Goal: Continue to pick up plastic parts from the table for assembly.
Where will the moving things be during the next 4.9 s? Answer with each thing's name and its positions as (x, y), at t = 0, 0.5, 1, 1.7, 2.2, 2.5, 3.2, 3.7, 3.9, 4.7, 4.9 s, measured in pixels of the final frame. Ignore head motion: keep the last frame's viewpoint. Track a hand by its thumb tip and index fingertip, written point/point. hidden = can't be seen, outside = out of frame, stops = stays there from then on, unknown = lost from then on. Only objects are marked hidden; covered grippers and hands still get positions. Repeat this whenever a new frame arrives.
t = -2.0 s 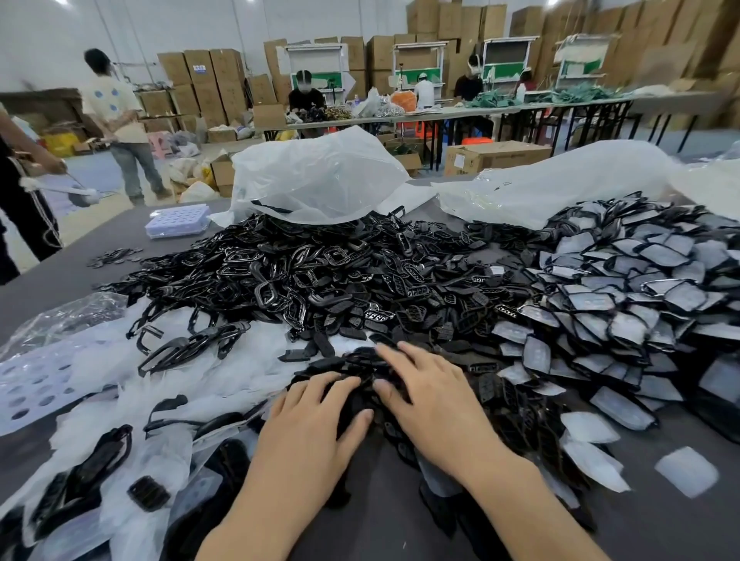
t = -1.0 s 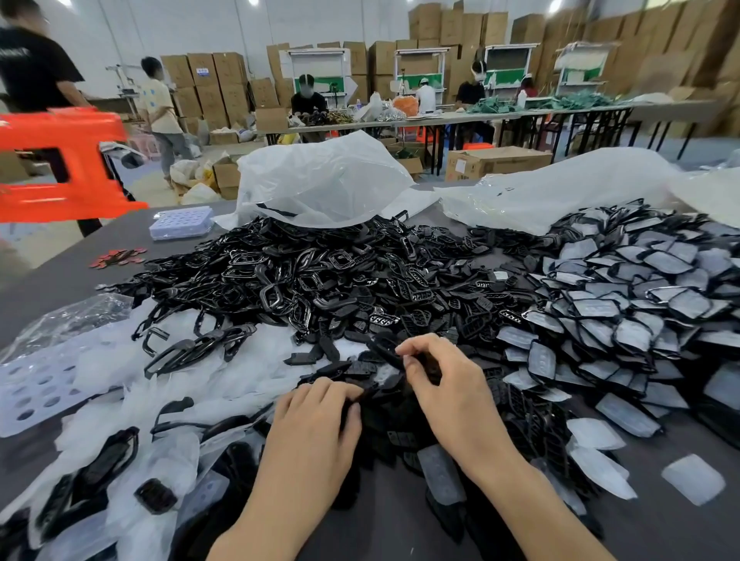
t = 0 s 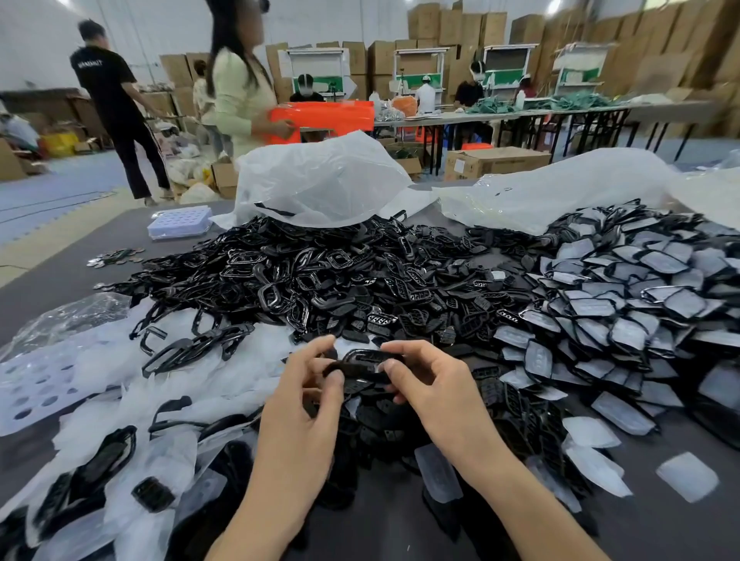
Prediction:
black plastic frame: (370, 361) (365, 372) (379, 374) (393, 354) (363, 372) (388, 348) (392, 351) (394, 347) (399, 344) (366, 369) (356, 374)
black plastic insert: (350, 371) (360, 379) (371, 379) (391, 354) (359, 372) (386, 348) (392, 351) (393, 347) (397, 344) hidden hidden
translucent white film piece: hidden hidden hidden (294, 377) (347, 406) (369, 383) (355, 366) (347, 355) (362, 364) (351, 378) (355, 377)
bunch of translucent white films: hidden hidden hidden (292, 381) (350, 407) (376, 384) (373, 382) (369, 435) stops
left hand: (340, 372)/(348, 349) (350, 378)/(344, 370) (354, 379)/(357, 360) (288, 364)/(297, 364) (334, 374)/(345, 362) (350, 383)/(358, 357) (331, 371)/(338, 359) (325, 385)/(352, 354) (348, 379)/(363, 366) (338, 377)/(333, 373) (339, 377)/(332, 365)
right hand: (384, 361)/(377, 347) (379, 366)/(360, 353) (369, 375)/(361, 365) (396, 350)/(392, 336) (361, 373)/(352, 360) (387, 355)/(378, 340) (387, 357)/(378, 348) (397, 350)/(391, 337) (403, 349)/(405, 340) (360, 374)/(356, 362) (376, 355)/(351, 356)

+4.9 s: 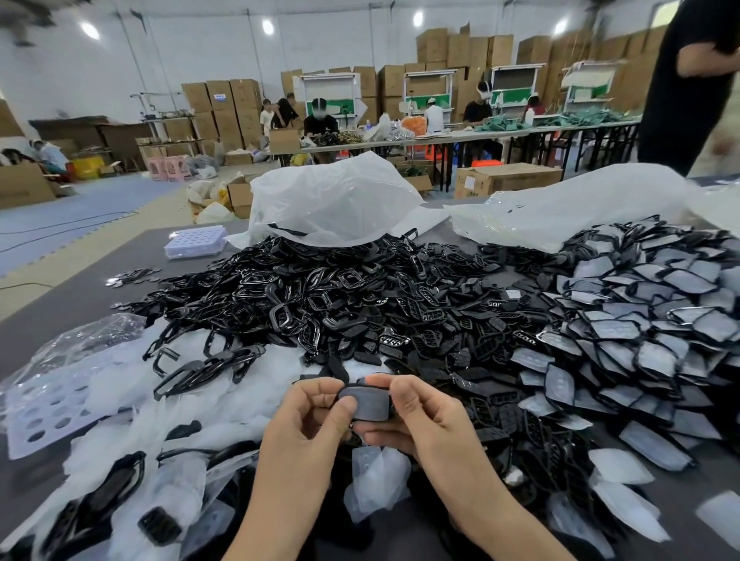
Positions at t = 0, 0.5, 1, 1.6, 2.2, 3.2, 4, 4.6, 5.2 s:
black plastic frame: (368, 401) (377, 399) (386, 407) (411, 418) (415, 412) (412, 420) (398, 433) (405, 416) (382, 404)
translucent white film piece: (367, 404) (372, 402) (378, 409) (411, 420) (414, 413) (411, 420) (398, 434) (404, 419) (378, 405)
left hand: (350, 404)/(343, 391) (355, 408)/(369, 395) (363, 415)/(382, 394) (383, 431)/(402, 408) (384, 448)/(413, 417) (379, 445)/(403, 429) (360, 425)/(376, 419) (383, 450)/(416, 444) (359, 407)/(369, 402)
right hand: (389, 382)/(363, 381) (385, 389)/(368, 387) (375, 401)/(372, 396) (389, 392)/(418, 407) (401, 389)/(429, 405) (394, 401)/(424, 415) (381, 412)/(407, 421) (392, 400)/(412, 411) (380, 397)/(369, 387)

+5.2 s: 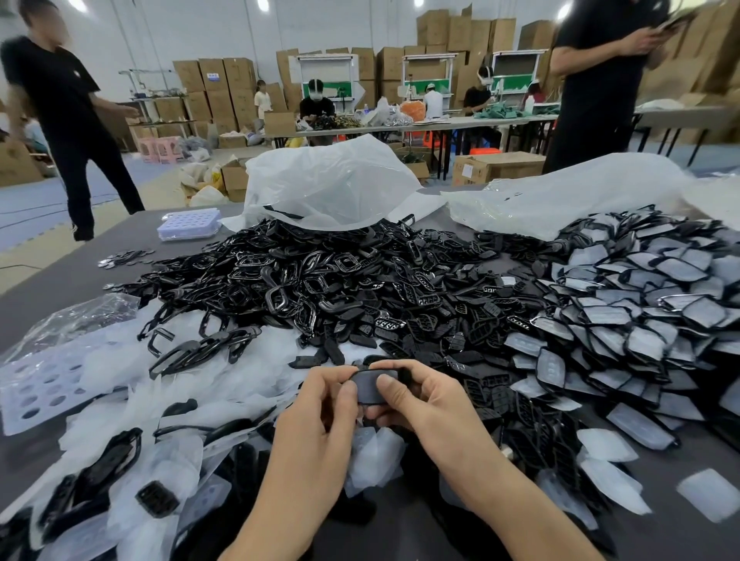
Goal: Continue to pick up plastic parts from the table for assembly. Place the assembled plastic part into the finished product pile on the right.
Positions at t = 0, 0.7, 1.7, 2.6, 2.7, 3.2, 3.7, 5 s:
bunch of translucent white films: (376, 458) (376, 458) (388, 450) (342, 400) (346, 405) (348, 420) (342, 416) (355, 443)
black plastic frame: hidden hidden hidden hidden hidden hidden (419, 343) (369, 364)
black plastic insert: hidden hidden hidden hidden hidden hidden (326, 391) (337, 368)
left hand: (353, 388)/(364, 382) (358, 393)/(363, 374) (405, 439)/(404, 400) (356, 398)/(349, 384) (365, 396)/(353, 377) (335, 397)/(343, 368) (348, 394)/(335, 390) (325, 376)/(333, 358)
right hand: (374, 378)/(364, 369) (379, 376)/(363, 369) (598, 309)/(648, 313) (408, 365)/(409, 375) (417, 357)/(418, 373) (476, 322)/(468, 325) (411, 341)/(402, 320) (390, 368)/(372, 360)

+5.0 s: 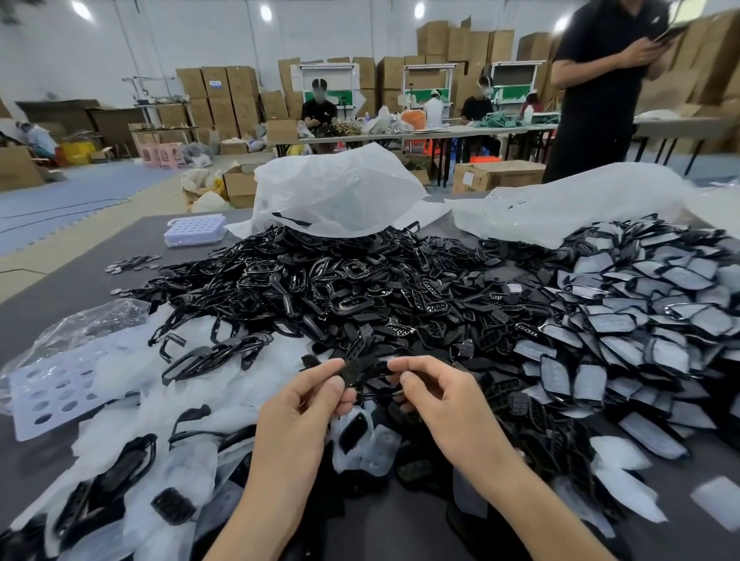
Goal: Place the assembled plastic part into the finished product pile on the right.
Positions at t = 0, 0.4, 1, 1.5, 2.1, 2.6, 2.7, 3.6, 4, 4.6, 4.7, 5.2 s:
bunch of translucent white films: (365, 445) (365, 445) (365, 445) (365, 445) (368, 425) (367, 431) (366, 432) (364, 445) stops
black plastic frame: (382, 370) (387, 380) (375, 389) (402, 376) (385, 381) (398, 368) (394, 368) (380, 382) (381, 385) (382, 384) (383, 386) (392, 398)
black plastic insert: (350, 374) (375, 385) (372, 392) (397, 377) (382, 381) (394, 365) (391, 366) hidden hidden hidden hidden hidden
translucent white film piece: hidden hidden hidden hidden (367, 404) (385, 399) (382, 400) (368, 392) (375, 387) (378, 387) (379, 389) (386, 401)
left hand: (338, 382)/(346, 364) (359, 387)/(361, 382) (361, 393)/(369, 377) (373, 403)/(374, 393) (382, 401)/(385, 384) (368, 425)/(382, 402) (377, 411)/(379, 400) (356, 386)/(350, 373) (358, 388)/(368, 379) (361, 393)/(374, 389) (363, 394)/(376, 391) (369, 403)/(392, 380)
right hand: (402, 374)/(384, 366) (400, 372)/(388, 356) (390, 378)/(371, 367) (401, 374)/(402, 362) (382, 383)/(385, 373) (404, 373)/(399, 360) (401, 376)/(394, 363) (375, 383)/(372, 377) (383, 382)/(376, 370) (387, 375)/(378, 370) (384, 376)/(380, 372) (375, 393)/(380, 388)

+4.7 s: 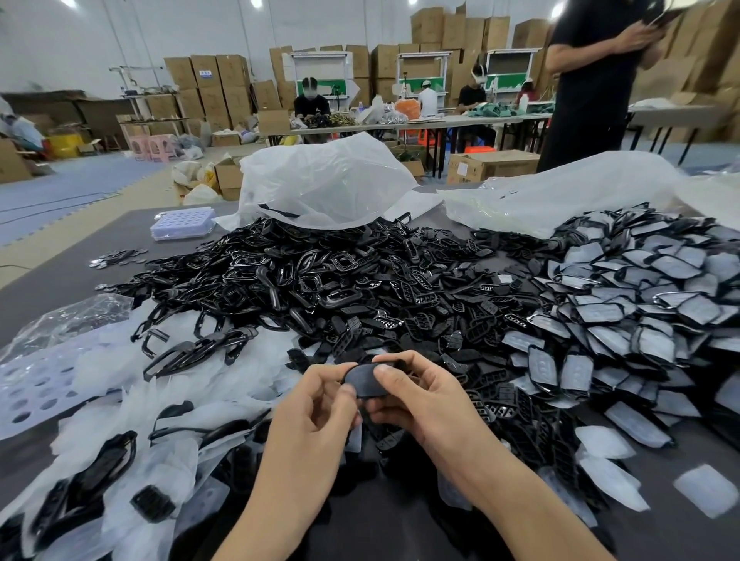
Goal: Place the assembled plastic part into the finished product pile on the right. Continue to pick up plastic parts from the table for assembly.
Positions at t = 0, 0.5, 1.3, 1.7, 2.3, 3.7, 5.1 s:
black plastic frame: (371, 378) (380, 390) (403, 382) (405, 387) (354, 383) hidden hidden
translucent white film piece: (367, 381) (374, 393) (402, 383) (404, 389) (353, 383) hidden hidden
left hand: (351, 387)/(363, 383) (357, 395)/(380, 372) (392, 442)/(423, 407) (371, 402)/(390, 378) (326, 375)/(341, 370) (315, 391)/(313, 383) (324, 376)/(329, 369)
right hand: (372, 368)/(367, 364) (362, 386)/(367, 380) (390, 365)/(421, 378) (384, 367)/(416, 379) (368, 382)/(345, 369) (396, 371)/(388, 359) (415, 339)/(399, 331)

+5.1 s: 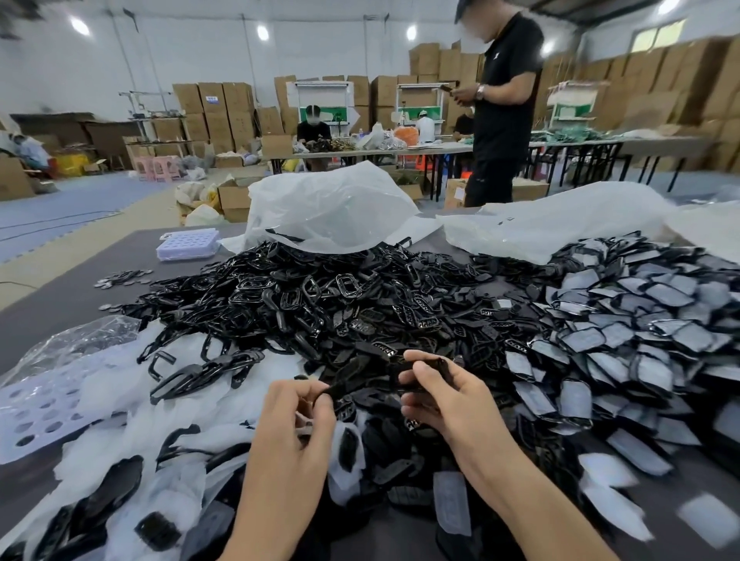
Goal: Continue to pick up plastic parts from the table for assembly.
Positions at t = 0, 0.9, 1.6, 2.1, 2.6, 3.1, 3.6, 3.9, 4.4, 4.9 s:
bunch of translucent white films: (345, 463) (345, 463) (345, 463) (345, 463) (348, 446) (340, 477) stops
black plastic frame: (414, 365) (360, 393) (361, 407) (407, 369) (395, 370) (375, 389) (383, 383) (386, 375) (378, 389) (364, 401)
black plastic insert: (333, 392) (350, 396) (359, 410) (402, 369) (392, 370) (370, 389) (378, 382) (382, 375) (372, 385) hidden
translucent white film piece: hidden hidden hidden hidden (352, 418) (362, 417) (336, 404) (353, 404) (367, 408) (356, 407)
left hand: (327, 402)/(332, 395) (332, 392)/(335, 389) (344, 409)/(351, 382) (345, 428)/(342, 430) (341, 412)/(350, 412) (338, 404)/(340, 374) (340, 405)/(348, 399) (340, 400)/(351, 394) (353, 404)/(353, 404) (351, 405)/(342, 394)
right hand: (416, 366)/(401, 358) (372, 388)/(347, 381) (368, 396)/(345, 391) (412, 367)/(401, 360) (402, 369)/(389, 364) (383, 383)/(364, 375) (389, 376)/(374, 365) (395, 375)/(384, 368) (377, 393)/(381, 385) (366, 400)/(366, 394)

